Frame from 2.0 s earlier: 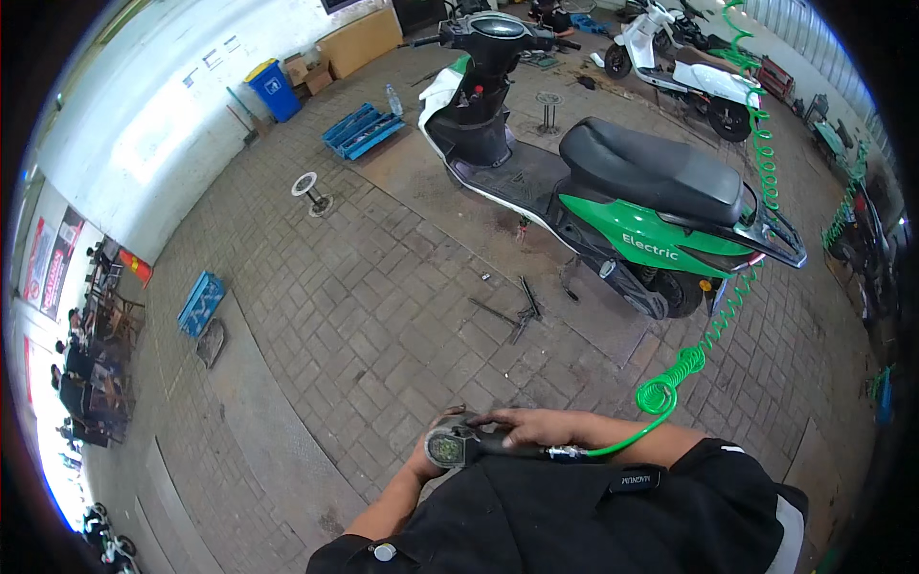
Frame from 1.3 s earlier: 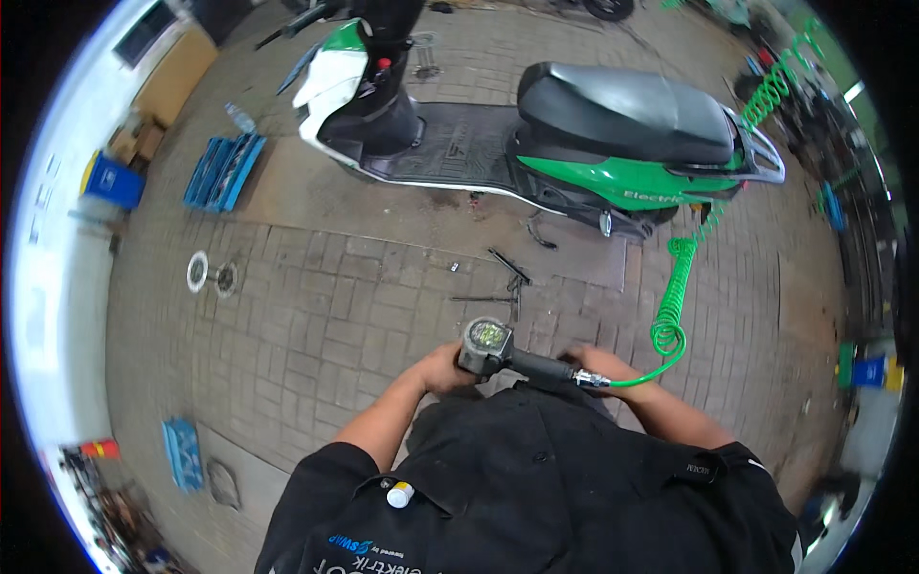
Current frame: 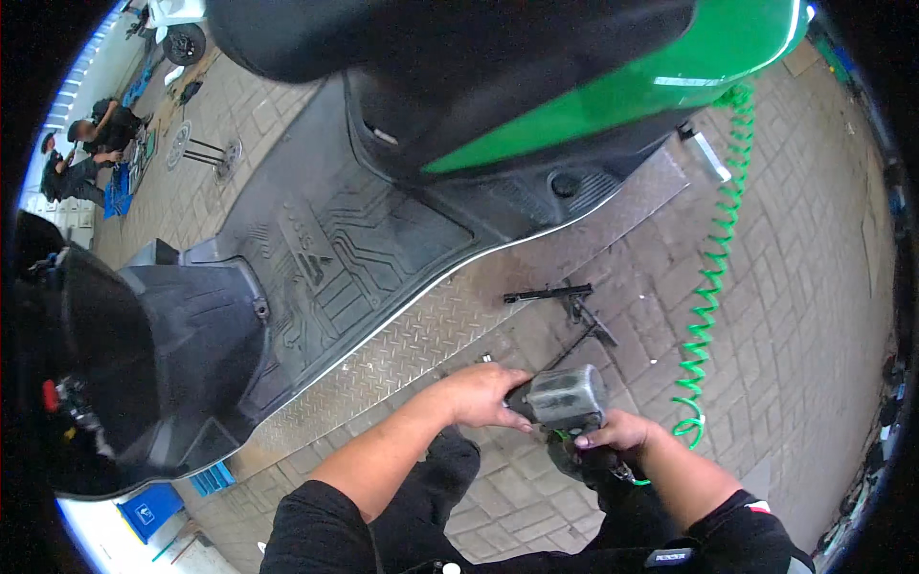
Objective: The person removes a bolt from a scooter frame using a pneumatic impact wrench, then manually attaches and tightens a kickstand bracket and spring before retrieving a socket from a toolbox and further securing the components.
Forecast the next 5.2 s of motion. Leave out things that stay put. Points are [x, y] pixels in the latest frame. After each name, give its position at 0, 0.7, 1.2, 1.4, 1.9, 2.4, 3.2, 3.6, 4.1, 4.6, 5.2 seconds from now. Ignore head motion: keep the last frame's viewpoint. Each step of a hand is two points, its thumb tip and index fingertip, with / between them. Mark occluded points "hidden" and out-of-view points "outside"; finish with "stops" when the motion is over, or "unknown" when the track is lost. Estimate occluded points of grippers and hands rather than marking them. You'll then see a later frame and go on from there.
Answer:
pneumatic impact wrench: [564, 400] [586, 387] [590, 368] [586, 363] [583, 361] [566, 375] [559, 380] [556, 387] [551, 389] [584, 345] [544, 339]
green coiled air hose: [719, 251] [685, 249] [672, 250] [669, 250] [666, 248] [659, 257] [655, 258] [660, 262] [660, 266] [672, 243] [665, 250]
chrome socket: hidden [474, 346] [486, 359] [484, 351] [465, 333] [469, 344] [465, 350] [469, 352] [475, 364] [483, 320] [457, 327]
locking pliers with red marking: [428, 278] [428, 278] [428, 278] [428, 278] [428, 278] [428, 278] [428, 278] [428, 278] [428, 278] [428, 278] [412, 336]
left hand: [523, 431]/[525, 382] [464, 324]/[474, 310] [492, 339]/[500, 313] [488, 334]/[499, 313] [449, 324]/[465, 311] [447, 331]/[465, 321] [447, 333]/[470, 330] [452, 330]/[476, 333] [465, 344]/[486, 338] [423, 296]/[398, 285] [430, 345]/[426, 339]
right hand: [573, 445]/[559, 429] [605, 417]/[591, 389] [591, 403]/[577, 383] [593, 405]/[574, 380] [588, 405]/[572, 377] [578, 409]/[563, 387] [572, 417]/[556, 389] [577, 418]/[564, 386] [569, 415]/[556, 391] [583, 388]/[570, 368] [543, 385]/[534, 357]

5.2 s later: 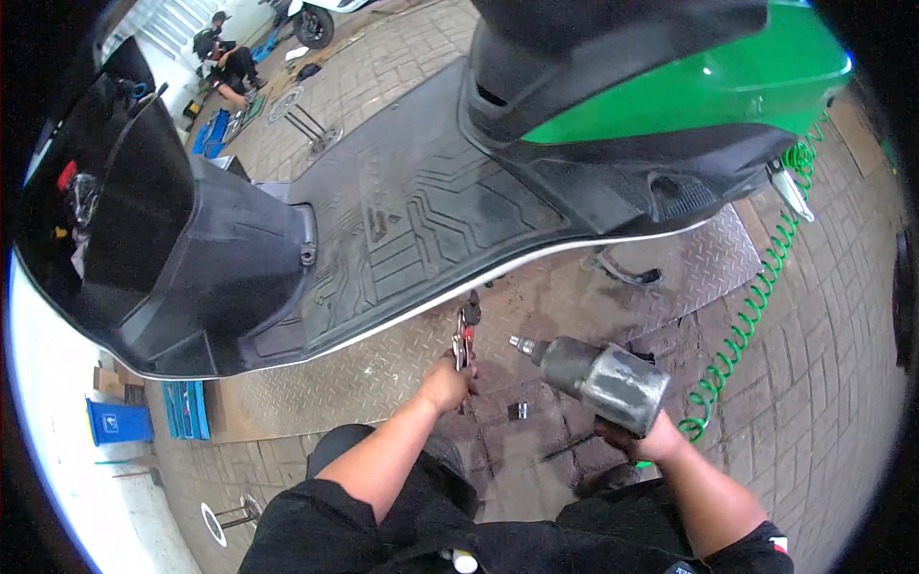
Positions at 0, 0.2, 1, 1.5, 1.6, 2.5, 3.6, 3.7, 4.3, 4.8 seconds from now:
pneumatic impact wrench: [610, 382] [586, 371] [559, 344] [559, 344] [570, 344] [560, 333] [553, 332] [553, 330] [560, 340] [559, 360]
green coiled air hose: [757, 298] [741, 304] [729, 306] [722, 303] [733, 304] [724, 295] [724, 314] [726, 312] [730, 306] [735, 309]
chrome socket: [518, 343] [499, 333] [491, 318] [493, 318] [501, 317] [495, 316] [487, 317] [487, 316] [497, 321] [500, 350]
left hand: [477, 366]/[475, 359] [495, 371]/[484, 364] [485, 368]/[481, 354] [491, 374]/[481, 363] [495, 373]/[482, 358] [490, 379]/[481, 357] [485, 366]/[470, 344] [490, 366]/[474, 346] [496, 365]/[479, 350] [484, 356]/[473, 338]
right hand: [595, 435]/[593, 401] [573, 418]/[571, 396] [567, 387]/[553, 372] [566, 390]/[551, 375] [574, 390]/[564, 370] [576, 375]/[558, 374] [561, 376]/[546, 368] [564, 376]/[550, 369] [575, 379]/[552, 374] [568, 398]/[555, 388]

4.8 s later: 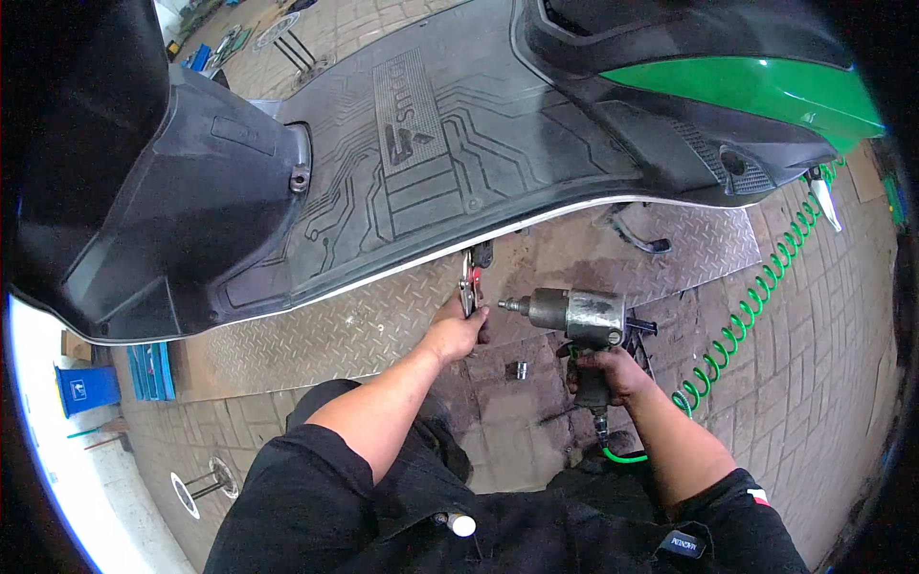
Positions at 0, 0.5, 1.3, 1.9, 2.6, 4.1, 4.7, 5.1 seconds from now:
pneumatic impact wrench: [584, 321] [599, 298] [564, 365] [581, 367] [604, 350] stops
green coiled air hose: [758, 294] [758, 283] [764, 294] [757, 286] [741, 258] stops
chrome socket: [508, 304] [515, 267] hidden hidden hidden hidden hidden [584, 407]
locking pliers with red marking: [468, 288] [469, 287] [498, 332] [504, 330] [491, 322] [593, 368] [591, 424] [556, 444]
small dark bolt: hidden hidden [520, 302] [517, 309] [500, 297] [616, 341] [603, 422] [553, 434]
left hand: [486, 310]/[472, 289] [485, 308]/[477, 293] [503, 348]/[502, 347] [503, 352]/[494, 349] [491, 342]/[480, 338] [582, 395]/[568, 364] [573, 407]/[576, 404] [549, 447]/[559, 450]
right hand: [581, 362]/[565, 351] [590, 346]/[572, 332] [577, 393]/[577, 393] [585, 353]/[600, 346] [519, 312]/[529, 307] [555, 416]/[557, 397] [560, 446]/[568, 432] [539, 479]/[549, 463]

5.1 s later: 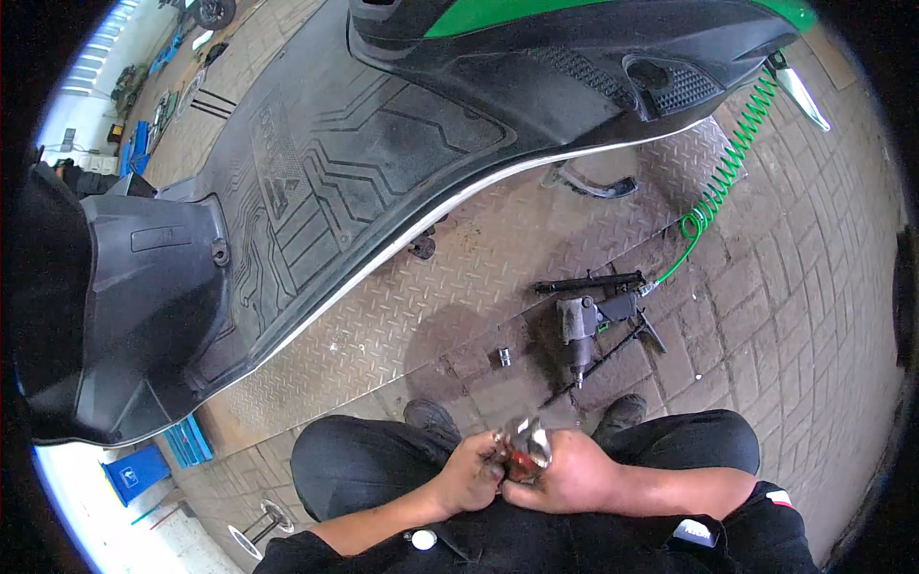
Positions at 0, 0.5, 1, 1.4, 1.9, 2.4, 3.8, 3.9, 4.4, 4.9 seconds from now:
locking pliers with red marking: [521, 451] [552, 485] [561, 438] [555, 430] [565, 445] [545, 396] [505, 412] [505, 402] [511, 380] [511, 380]
small dark bolt: [530, 432] [607, 498] [621, 419] [602, 419] [613, 437] [339, 340] [312, 389] [312, 392] [314, 383] [347, 366]
left hand: [504, 462]/[531, 453] [523, 484]/[502, 455] [535, 455]/[528, 441] [539, 451]/[530, 432] [541, 471]/[523, 450] [526, 444]/[515, 422] [318, 399]/[308, 386] [320, 402]/[310, 389] [320, 393]/[316, 382] [362, 385]/[362, 367]
right hand: [508, 489]/[519, 470] [516, 494]/[514, 464] [532, 463]/[541, 438] [525, 460]/[531, 432] [526, 483]/[540, 449] [561, 446]/[559, 424] [525, 425]/[536, 417] [529, 414]/[538, 405] [591, 290]/[588, 267] [582, 283]/[574, 270]

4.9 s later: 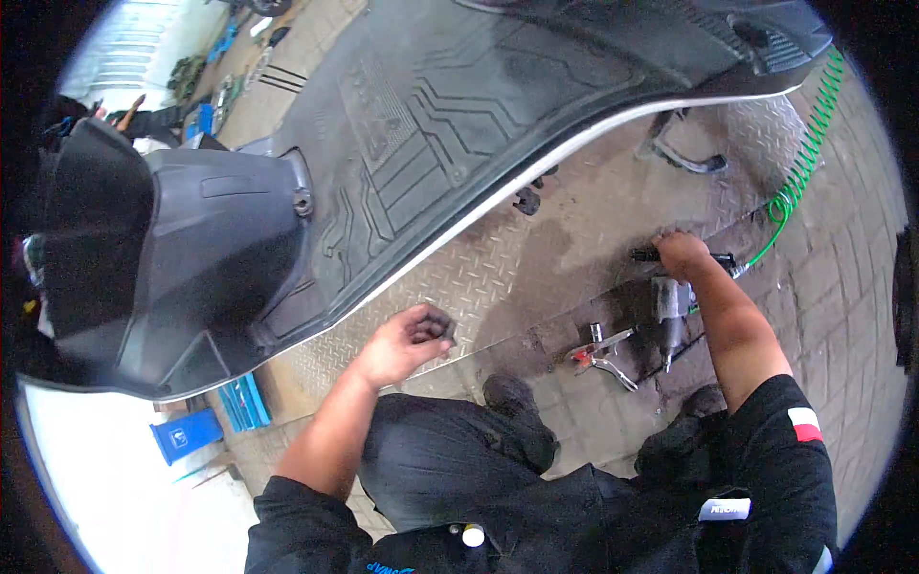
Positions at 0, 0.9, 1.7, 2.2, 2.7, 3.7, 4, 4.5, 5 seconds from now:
black kickstand: [681, 257] [643, 199] [586, 212] [591, 262] [584, 266] [563, 189] [554, 184] [549, 184] [544, 185]
small dark bolt: [435, 329] [543, 278] [528, 292] [532, 285] [538, 288] [536, 234] [534, 203] hidden hidden
left hand: [450, 351]/[451, 332] [557, 289]/[550, 267] [537, 301]/[535, 291] [543, 293]/[526, 274] [543, 296]/[527, 272] [549, 243]/[543, 231] [550, 207]/[534, 194] [546, 194]/[535, 178] [537, 187]/[530, 168]
right hand: [673, 262]/[665, 248] [638, 209]/[644, 183] [555, 209]/[566, 190] [558, 285]/[553, 263] [549, 276]/[554, 270] [549, 197]/[558, 194] [542, 198]/[552, 193] [535, 196]/[545, 193] [533, 200]/[542, 192]

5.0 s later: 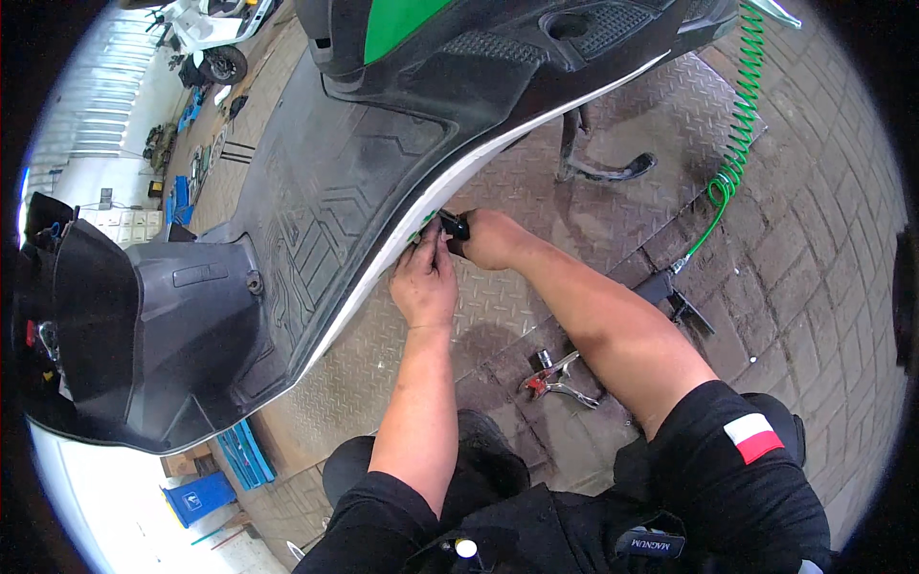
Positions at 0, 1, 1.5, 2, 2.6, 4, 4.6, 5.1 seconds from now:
black kickstand: [459, 230] [475, 235] [530, 245] [522, 261] [534, 259] hidden hidden hidden
left hand: [443, 236]/[434, 219] [460, 282]/[433, 265] [521, 243]/[516, 229] [510, 227]/[510, 212] [531, 233]/[519, 207] [514, 246]/[500, 214] [512, 246]/[486, 211] [523, 250]/[505, 217]
right hand: [450, 246]/[462, 235] [466, 248]/[463, 230] [488, 234]/[500, 205] [468, 223]/[484, 196] [479, 211]/[499, 193] [477, 240]/[493, 215] [463, 233]/[483, 217] [474, 233]/[481, 220]

